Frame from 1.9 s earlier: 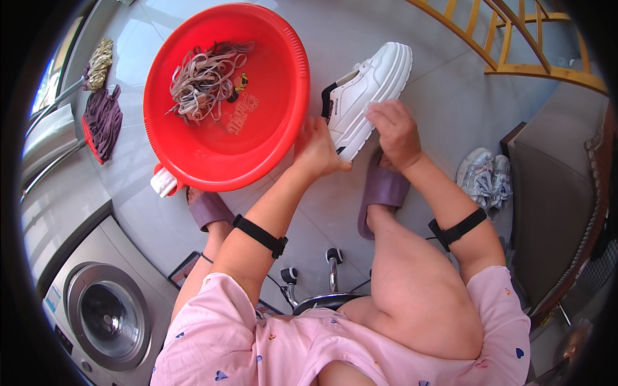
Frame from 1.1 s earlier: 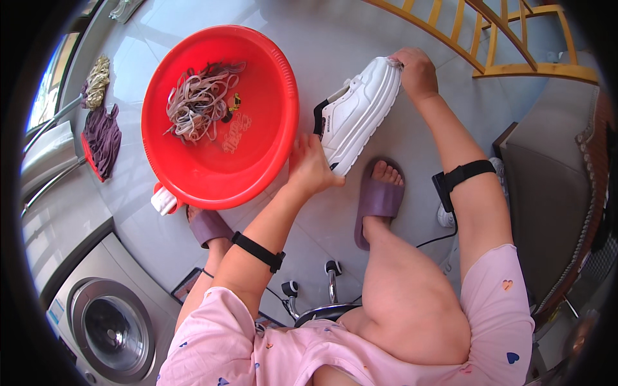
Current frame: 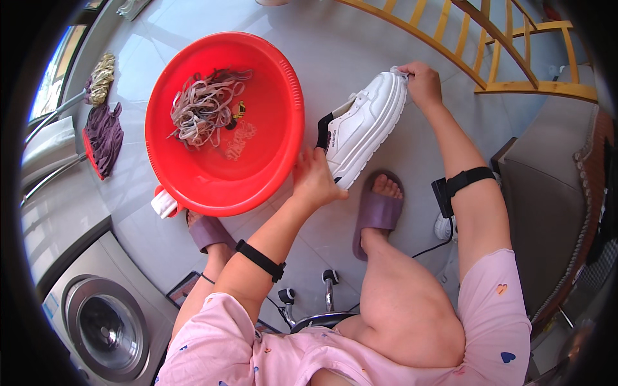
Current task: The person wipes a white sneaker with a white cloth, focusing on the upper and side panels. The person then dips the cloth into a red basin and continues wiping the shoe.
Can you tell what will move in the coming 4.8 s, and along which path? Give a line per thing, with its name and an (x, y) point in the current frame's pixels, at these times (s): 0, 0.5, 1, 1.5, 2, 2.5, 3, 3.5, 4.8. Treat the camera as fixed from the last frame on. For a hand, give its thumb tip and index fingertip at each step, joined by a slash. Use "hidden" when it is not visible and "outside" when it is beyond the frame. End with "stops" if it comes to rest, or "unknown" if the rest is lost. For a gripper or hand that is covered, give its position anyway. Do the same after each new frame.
white sneaker with black collar: (363, 125) (375, 134) (377, 132) (372, 133) (368, 128) (370, 130) (377, 130) (372, 131) (359, 126)
small white cloth: (399, 71) (416, 111) (364, 166) (393, 126) (364, 141) (354, 149) (344, 156) hidden hidden
left hand: (338, 192)/(318, 154) (345, 195)/(328, 157) (344, 193)/(329, 156) (345, 192)/(328, 150) (345, 192)/(325, 148) (347, 195)/(329, 152) (349, 196)/(333, 155) (350, 196)/(334, 155) (337, 190)/(315, 143)
right hand: (410, 73)/(401, 70) (422, 118)/(412, 113) (372, 177)/(364, 175) (398, 134)/(391, 124) (372, 151)/(364, 144) (371, 144)/(364, 137) (351, 156)/(349, 155) (371, 146)/(367, 137) (368, 150)/(361, 144)

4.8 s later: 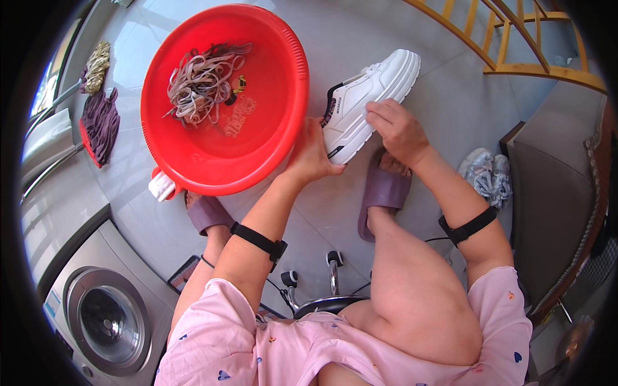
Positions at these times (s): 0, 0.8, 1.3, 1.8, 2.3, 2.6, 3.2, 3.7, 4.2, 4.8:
white sneaker with black collar: (366, 100) (380, 100) (362, 52) (364, 55) (361, 57) (359, 56) (360, 54) (369, 53) (375, 53) (375, 53)
small white cloth: hidden (391, 116) (408, 83) (400, 96) (393, 101) (389, 93) (396, 96) (400, 93) (410, 99) (402, 111)
left hand: (342, 167)/(319, 118) (367, 163)/(344, 121) (379, 104)/(372, 92) (379, 100)/(384, 107) (375, 99)/(381, 109) (375, 99)/(380, 111) (378, 98)/(377, 111) (386, 95)/(382, 110) stops
right hand: (376, 124)/(369, 118) (396, 118)/(389, 110) (408, 90)/(411, 76) (397, 107)/(397, 98) (394, 98)/(393, 95) (393, 101)/(393, 100) (399, 103)/(397, 98) (406, 99)/(405, 95) (411, 101)/(410, 97) (405, 114)/(404, 109)

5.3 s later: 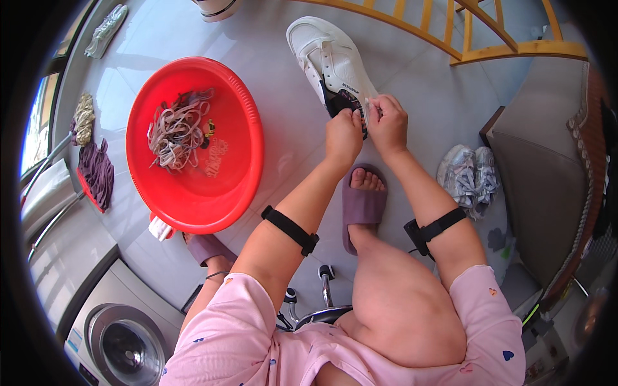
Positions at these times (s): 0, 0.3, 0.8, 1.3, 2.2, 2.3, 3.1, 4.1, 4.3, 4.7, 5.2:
white sneaker with black collar: (333, 69) (334, 72) (332, 72) (332, 71) (332, 75) (332, 76) (300, 100) (317, 107) (312, 104) stops
small white cloth: (370, 105) (365, 127) (374, 120) (364, 122) (367, 133) (367, 135) (301, 76) (317, 90) (321, 90) (343, 151) (322, 90)
left hand: (357, 109)/(354, 122) (354, 109)/(351, 121) (356, 107)/(353, 119) (350, 109)/(349, 123) (345, 112)/(344, 125) (344, 113)/(344, 125) (307, 141)/(297, 129) (305, 111)/(312, 60) stops
right hand: (373, 106)/(372, 102) (369, 123)/(368, 119) (374, 121)/(374, 119) (368, 119)/(366, 114) (371, 136)/(369, 132) (372, 135)/(370, 130) (307, 86)/(301, 80) (320, 94)/(321, 84) (322, 103)/(318, 93) (350, 165)/(343, 161) (323, 97)/(315, 88)

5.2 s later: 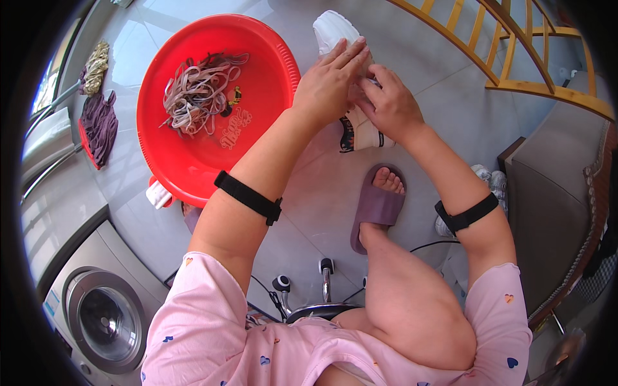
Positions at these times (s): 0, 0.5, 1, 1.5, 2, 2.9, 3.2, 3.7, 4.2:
white sneaker with black collar: (353, 92) (359, 89) (361, 94) (361, 92) (363, 90) (360, 84) (357, 88) (361, 88) (343, 75)
small white cloth: (368, 81) (373, 143) (370, 89) (379, 96) (384, 133) (377, 119) (345, 48) (384, 145) (306, 119)
left hand: (347, 99)/(367, 49) (346, 102)/(366, 48) (356, 118)/(367, 49) (356, 120)/(368, 50) (354, 119)/(366, 49) (357, 122)/(344, 47) (355, 122)/(345, 47) (356, 120)/(344, 46) (259, 97)/(265, 83)
right hand: (367, 89)/(362, 78) (381, 138)/(371, 131) (379, 97)/(368, 87) (390, 108)/(382, 97) (390, 142)/(382, 131) (386, 122)/(376, 111) (365, 55)/(356, 43) (390, 157)/(381, 142) (316, 112)/(311, 106)

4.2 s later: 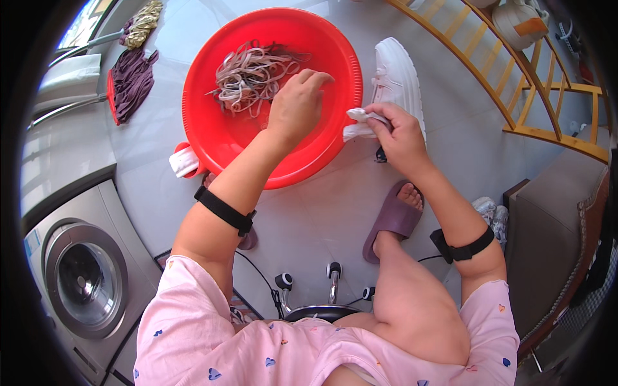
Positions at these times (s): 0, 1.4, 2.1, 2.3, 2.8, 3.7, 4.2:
small white cloth: (359, 124) (304, 126) (260, 130) (246, 120) (234, 124) (196, 158) (198, 158)
left hand: (320, 94)/(329, 82) (210, 145)/(211, 134) (184, 151)/(185, 142) (179, 162)/(168, 156) (202, 172)/(189, 166) (205, 171)/(194, 161) (205, 170)/(195, 161)
right hand: (370, 119)/(366, 113) (305, 129)/(307, 123) (248, 131)/(253, 130) (232, 106)/(244, 118) (222, 108)/(238, 123) (200, 159)/(198, 158) (200, 160)/(200, 161)

